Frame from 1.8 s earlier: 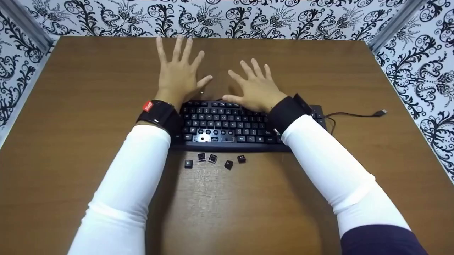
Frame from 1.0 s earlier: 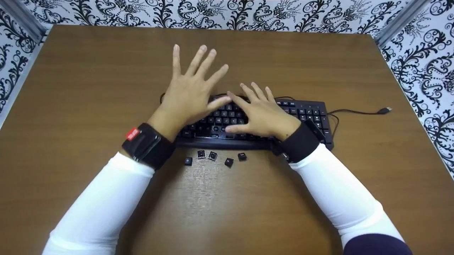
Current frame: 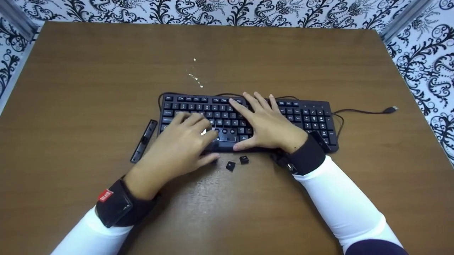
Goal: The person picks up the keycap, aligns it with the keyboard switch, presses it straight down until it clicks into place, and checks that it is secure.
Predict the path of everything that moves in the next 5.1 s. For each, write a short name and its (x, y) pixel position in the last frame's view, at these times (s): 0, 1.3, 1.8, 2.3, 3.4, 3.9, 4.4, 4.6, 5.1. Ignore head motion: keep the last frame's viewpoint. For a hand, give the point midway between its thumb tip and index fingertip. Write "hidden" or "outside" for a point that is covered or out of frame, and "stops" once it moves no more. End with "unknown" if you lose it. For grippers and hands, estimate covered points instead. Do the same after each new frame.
black keycap: hidden (203, 156) (195, 138) (199, 135) (198, 136) (199, 132) (200, 133) (198, 131) (189, 123)
left hand: (218, 148) (206, 159) (204, 143) (207, 139) (204, 140) (206, 136) (204, 136) (201, 134) (195, 127)

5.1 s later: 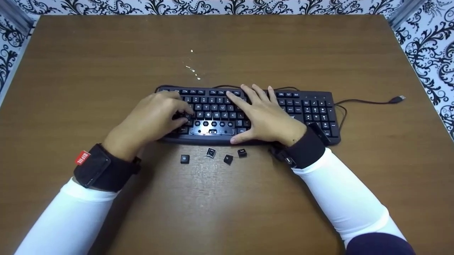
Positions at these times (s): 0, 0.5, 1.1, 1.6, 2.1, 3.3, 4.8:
black keycap: (186, 116) (186, 115) (184, 115) (184, 116) (191, 118) (196, 121) (199, 122)
left hand: (192, 120) (191, 118) (189, 119) (189, 119) (196, 121) (199, 125) (201, 125)

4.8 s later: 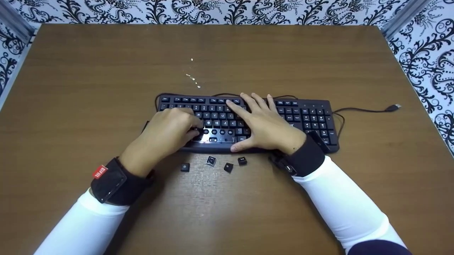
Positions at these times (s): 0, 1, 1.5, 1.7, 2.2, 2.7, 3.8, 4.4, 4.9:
black keycap: (211, 161) (211, 161) (211, 161) (211, 161) (211, 161) (211, 161) (213, 161) (213, 149) (211, 140)
left hand: (201, 133) (202, 134) (200, 135) (201, 134) (199, 134) (216, 156) (217, 165) (219, 153) (215, 145)

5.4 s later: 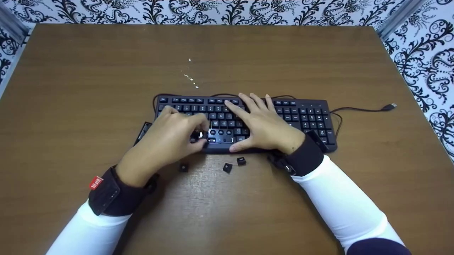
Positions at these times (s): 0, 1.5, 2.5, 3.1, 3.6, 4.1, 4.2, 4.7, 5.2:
black keycap: (204, 135) (192, 123) (197, 127) (202, 131) (205, 133) stops
left hand: (206, 138) (195, 124) (199, 130) (203, 132) (207, 135) stops

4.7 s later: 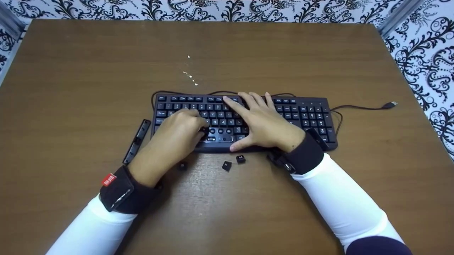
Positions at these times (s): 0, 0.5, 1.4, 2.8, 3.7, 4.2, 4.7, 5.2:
left hand: (207, 132) (207, 131) (206, 132) (207, 132) (207, 133) (207, 132) (205, 133) (198, 127)

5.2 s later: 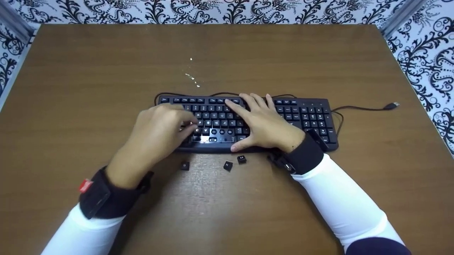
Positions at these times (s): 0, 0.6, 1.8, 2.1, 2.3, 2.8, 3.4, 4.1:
black keycap: (184, 166) (184, 166) (188, 161) (195, 149) (203, 140) (212, 130) stops
left hand: (199, 128) (189, 162) (190, 164) (200, 154) (207, 144) (216, 133) stops

